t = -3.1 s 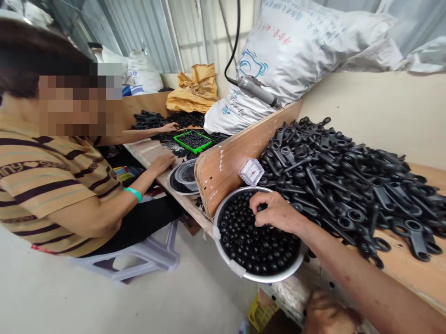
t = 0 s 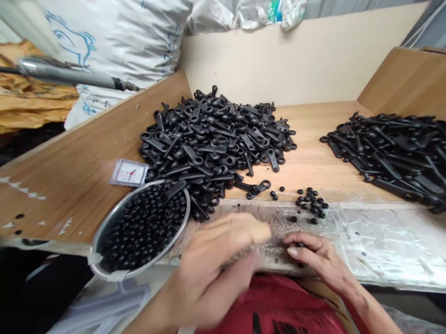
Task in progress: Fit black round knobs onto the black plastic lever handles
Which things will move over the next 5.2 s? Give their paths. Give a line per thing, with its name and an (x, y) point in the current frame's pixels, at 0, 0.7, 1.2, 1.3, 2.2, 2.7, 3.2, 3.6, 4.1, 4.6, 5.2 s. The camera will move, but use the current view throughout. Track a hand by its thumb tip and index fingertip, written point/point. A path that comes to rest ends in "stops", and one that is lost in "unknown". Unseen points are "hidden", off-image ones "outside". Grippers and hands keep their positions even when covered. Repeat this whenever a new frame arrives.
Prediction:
black plastic lever handle: hidden (267, 236) (278, 259) (274, 250) (260, 263) (269, 265) (275, 238) (310, 222) (355, 203) hidden hidden
black plastic lever handle: (245, 186) (245, 186) (245, 186) (245, 186) (245, 186) (245, 186) (245, 186) (245, 186) (245, 186) (248, 195) (253, 206)
black round knob: (300, 245) (318, 255) (312, 249) (307, 243) (279, 243) (284, 251) hidden hidden hidden hidden hidden
left hand: (242, 242)/(246, 226) (265, 237)/(273, 214) (291, 262)/(302, 266) (284, 255)/(289, 262) (260, 236)/(273, 266) (272, 258)/(273, 276) (283, 240)/(274, 246) (285, 237)/(279, 247) (250, 230)/(246, 217) (237, 232)/(239, 226) (246, 220)/(248, 211)
right hand: (290, 249)/(284, 247) (312, 261)/(305, 251) (320, 251)/(304, 244) (313, 245)/(297, 237) (283, 245)/(272, 236) (286, 255)/(277, 249) (284, 227)/(280, 235) (279, 232)/(275, 241) (379, 199)/(371, 199) unknown

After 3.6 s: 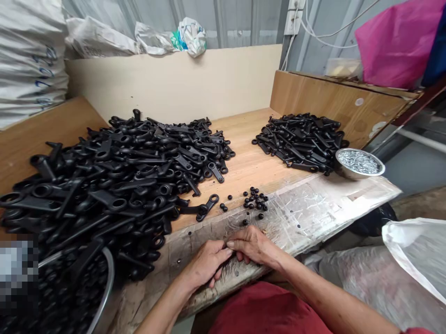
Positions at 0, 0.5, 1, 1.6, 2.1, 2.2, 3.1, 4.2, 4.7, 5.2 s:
black plastic lever handle: (250, 225) (275, 193) hidden hidden hidden hidden hidden hidden hidden hidden
black plastic lever handle: (191, 210) (191, 210) (198, 218) (205, 229) (209, 262) (211, 262) (213, 254) hidden (216, 257) hidden
black round knob: hidden hidden hidden hidden (245, 224) (244, 223) (213, 259) hidden hidden hidden
left hand: (236, 249)/(235, 262) (198, 262)/(195, 247) (186, 272)/(190, 261) (187, 255)/(193, 241) (201, 251)/(210, 239) (201, 250)/(217, 245) (205, 269)/(218, 257) (230, 263)/(231, 276) (219, 267)/(225, 251) (205, 266)/(202, 249)
right hand: (231, 246)/(230, 257) (286, 185)/(284, 186) unknown

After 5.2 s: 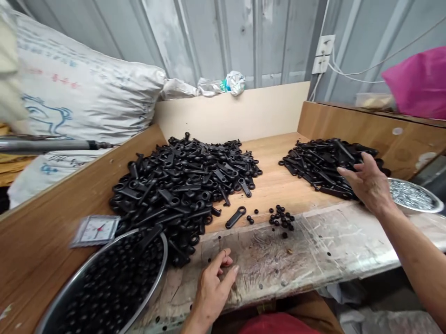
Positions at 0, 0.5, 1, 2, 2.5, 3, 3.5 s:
black plastic lever handle: (236, 217) (234, 236) (231, 266) (245, 260) (233, 271) (240, 263) (243, 268)
black round knob: hidden hidden hidden (262, 251) (257, 252) (251, 253) (252, 254)
left hand: (234, 266)/(231, 252) (222, 265)/(225, 256) (232, 271)/(229, 249) (248, 263)/(254, 257) (235, 259)/(241, 260) (244, 267)/(249, 260) (246, 270)/(245, 249)
right hand: (331, 174)/(339, 160) (225, 226)/(225, 229) (227, 251)/(229, 260) (264, 256)/(258, 247) (251, 263)/(246, 260) (251, 251)/(247, 253) (254, 251)/(249, 250)

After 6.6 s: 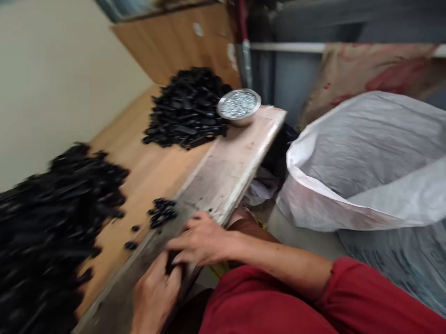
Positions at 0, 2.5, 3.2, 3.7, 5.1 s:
black round knob: hidden (106, 253) (106, 253) (128, 236) outside
right hand: (174, 263)/(178, 257) (87, 247)/(93, 241) outside (126, 236)/(125, 240) outside

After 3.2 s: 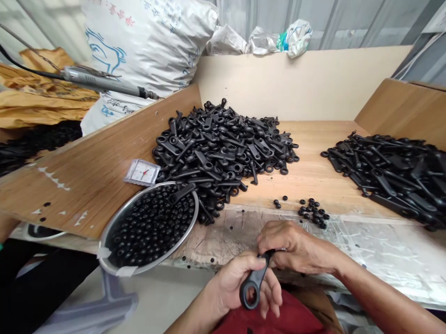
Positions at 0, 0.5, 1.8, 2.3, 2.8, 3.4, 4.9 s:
black plastic lever handle: (256, 277) (238, 257) (274, 242) (284, 241) (310, 223) (346, 198) hidden
black round knob: (285, 198) (284, 197) (289, 244) hidden hidden hidden hidden
left hand: (262, 258)/(274, 292) (246, 246)/(251, 253) (272, 248)/(275, 231) (271, 245)/(277, 241) (269, 240)/(275, 245) (254, 247)/(246, 226) (231, 237)/(236, 229)
right hand: (266, 258)/(265, 269) (291, 200)/(283, 198) (294, 247)/(284, 243) (284, 217)/(275, 209) (272, 217)/(265, 208) (366, 197)/(356, 200) (273, 209)/(269, 211)

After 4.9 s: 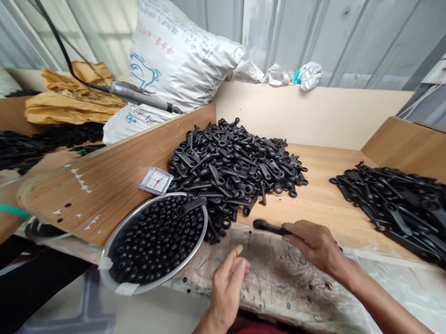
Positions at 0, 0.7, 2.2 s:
black plastic lever handle: (272, 228) (261, 283) (290, 263)
left hand: (241, 261)/(246, 252) (272, 306)/(287, 279) (299, 270)/(303, 271)
right hand: (288, 234)/(282, 236) (295, 234)/(289, 228) (313, 273)/(305, 269)

